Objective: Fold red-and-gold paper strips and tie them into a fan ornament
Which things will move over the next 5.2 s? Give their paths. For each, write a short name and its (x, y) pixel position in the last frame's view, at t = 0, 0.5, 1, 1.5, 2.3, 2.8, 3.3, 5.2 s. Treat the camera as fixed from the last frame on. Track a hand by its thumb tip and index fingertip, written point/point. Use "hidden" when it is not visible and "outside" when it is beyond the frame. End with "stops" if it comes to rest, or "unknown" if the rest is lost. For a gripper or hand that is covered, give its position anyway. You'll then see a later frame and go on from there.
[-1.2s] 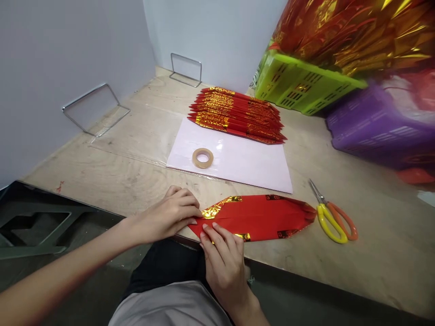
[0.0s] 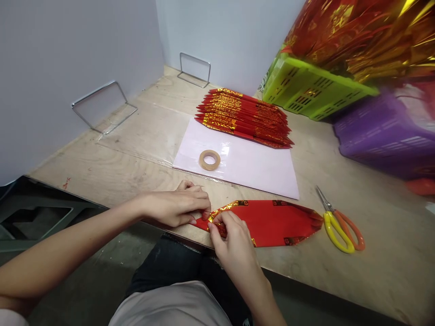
left hand: (194, 216)/(203, 222) (198, 221)/(198, 222) (193, 221)/(193, 221) (184, 216)/(180, 219) (189, 241)/(204, 223) (203, 251)/(213, 230) (214, 258)/(224, 235) (219, 161)/(216, 164)
right hand: (213, 223)/(213, 228) (216, 222)/(213, 229) (214, 222)/(218, 230) (214, 220)/(218, 230) (215, 221)/(217, 232) (222, 223)/(225, 233) (228, 231)/(233, 241) (270, 204)/(259, 199)

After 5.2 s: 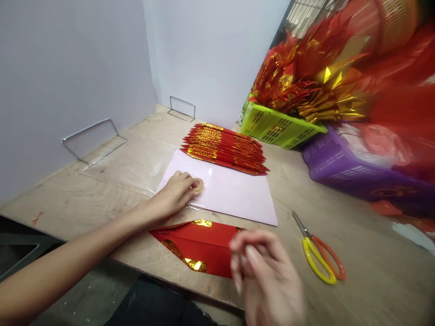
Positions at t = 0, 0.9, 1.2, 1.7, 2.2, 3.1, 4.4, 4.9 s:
roll of clear tape: (196, 187) (203, 204) (202, 203) (203, 212) (199, 219) (199, 236) (213, 199) (202, 200)
left hand: (198, 192)/(197, 194) (203, 204)/(204, 207) (201, 203)/(192, 198) (186, 210)/(189, 221) (187, 215)/(182, 224) (192, 221)/(192, 225) (208, 187)/(198, 190) (207, 183)/(201, 185)
right hand: (238, 238)/(230, 232) (203, 219)/(203, 203) (201, 216)/(199, 201) (205, 225)/(198, 205) (203, 227)/(191, 216) (204, 228)/(191, 228) (220, 188)/(215, 197) (317, 258)/(319, 254)

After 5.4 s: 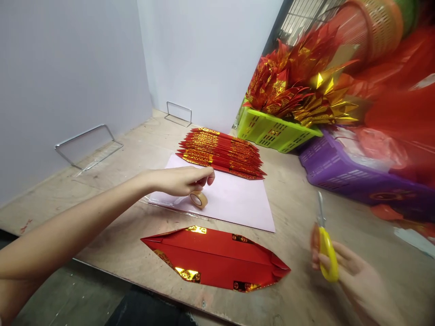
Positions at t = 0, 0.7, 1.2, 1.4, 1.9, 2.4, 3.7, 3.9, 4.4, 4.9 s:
yellow-and-orange scissors: (324, 243) (226, 202) (222, 196) (222, 196) (238, 236) (207, 235) (211, 241) (209, 244) (270, 223) (275, 229)
left hand: (196, 189)/(205, 188) (191, 183)/(198, 184) (189, 184)/(197, 184) (197, 178)/(199, 179) (203, 175)/(188, 175) (206, 183)/(188, 187) (193, 179)/(185, 174) (201, 196)/(194, 174) (189, 178)/(186, 170) (177, 211)/(184, 201)
right hand: (312, 253)/(312, 245) (228, 214)/(228, 201) (223, 204)/(220, 192) (224, 202)/(223, 193) (239, 230)/(222, 236) (193, 230)/(196, 235) (204, 243)/(210, 248) (203, 250)/(213, 250) (261, 228)/(263, 225) (214, 217)/(206, 217)

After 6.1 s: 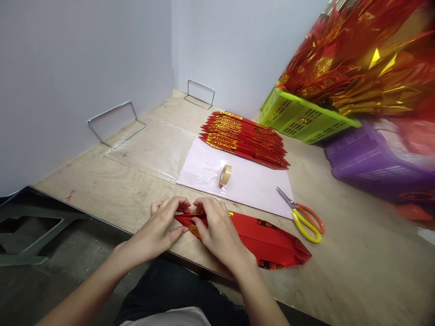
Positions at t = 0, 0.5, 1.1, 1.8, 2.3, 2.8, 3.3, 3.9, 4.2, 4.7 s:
red-and-gold folded paper strip: (243, 238) (244, 236) (246, 238) (242, 245) (240, 247) stops
left hand: (184, 224)/(189, 208) (191, 222)/(190, 208) (190, 219)/(185, 207) (193, 216)/(190, 209) stops
right hand: (198, 217)/(192, 210) (197, 212)/(189, 205) (198, 214)/(190, 203) (207, 213)/(203, 213) (203, 218)/(200, 223) (204, 216)/(202, 223) (203, 220)/(201, 224) (202, 221)/(201, 224) (201, 221)/(201, 224) (202, 214)/(202, 208)

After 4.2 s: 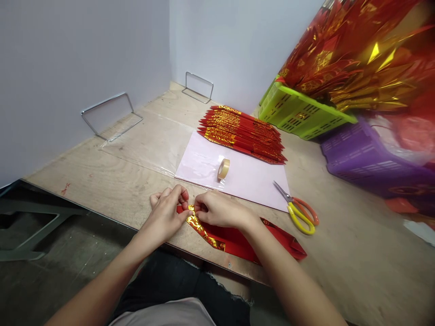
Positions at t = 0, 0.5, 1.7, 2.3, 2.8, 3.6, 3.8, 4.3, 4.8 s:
red-and-gold folded paper strip: (235, 238) (236, 237) (243, 233) (231, 228) (195, 217) (194, 219) (193, 218) (190, 218) (187, 217)
left hand: (187, 210)/(185, 203) (190, 209)/(187, 201) (192, 209)/(189, 202) (205, 215)/(203, 208) (254, 252)/(256, 252) (248, 235)/(247, 236) (244, 232)/(243, 235) (239, 231)/(242, 234) (240, 234)/(242, 235)
right hand: (199, 214)/(199, 217) (200, 208)/(200, 202) (204, 205)/(195, 198) (312, 238)/(314, 226) (268, 234)/(274, 217) (266, 247)/(275, 231) (272, 243)/(287, 229) (278, 236)/(283, 227) (269, 241)/(273, 229)

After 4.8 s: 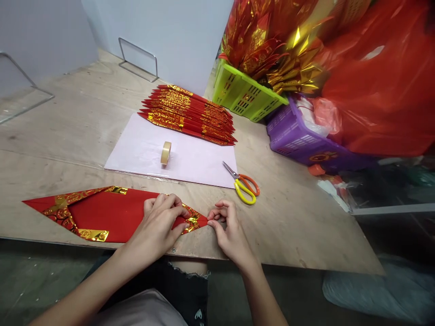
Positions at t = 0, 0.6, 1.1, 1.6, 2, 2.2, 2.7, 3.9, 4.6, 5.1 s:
red-and-gold folded paper strip: (120, 215) (121, 214) (121, 215) (121, 215) (120, 215) (119, 215) (119, 214) (120, 214) (155, 215) (155, 210)
left hand: (185, 220)/(188, 220) (182, 220)/(189, 213) (183, 220)/(189, 212) (183, 220)/(189, 213) (183, 220)/(188, 212) (182, 220)/(188, 212) (181, 219)/(188, 212) (183, 217)/(188, 218) (100, 242)/(112, 229) (101, 232)/(122, 223)
right hand: (213, 220)/(215, 208) (187, 216)/(192, 222) (188, 215)/(189, 220) (189, 218)/(189, 222) (190, 221)/(188, 221) (191, 222)/(188, 223) (189, 218)/(195, 213) (216, 222)/(211, 223) (215, 214)/(220, 214) (178, 234)/(164, 221)

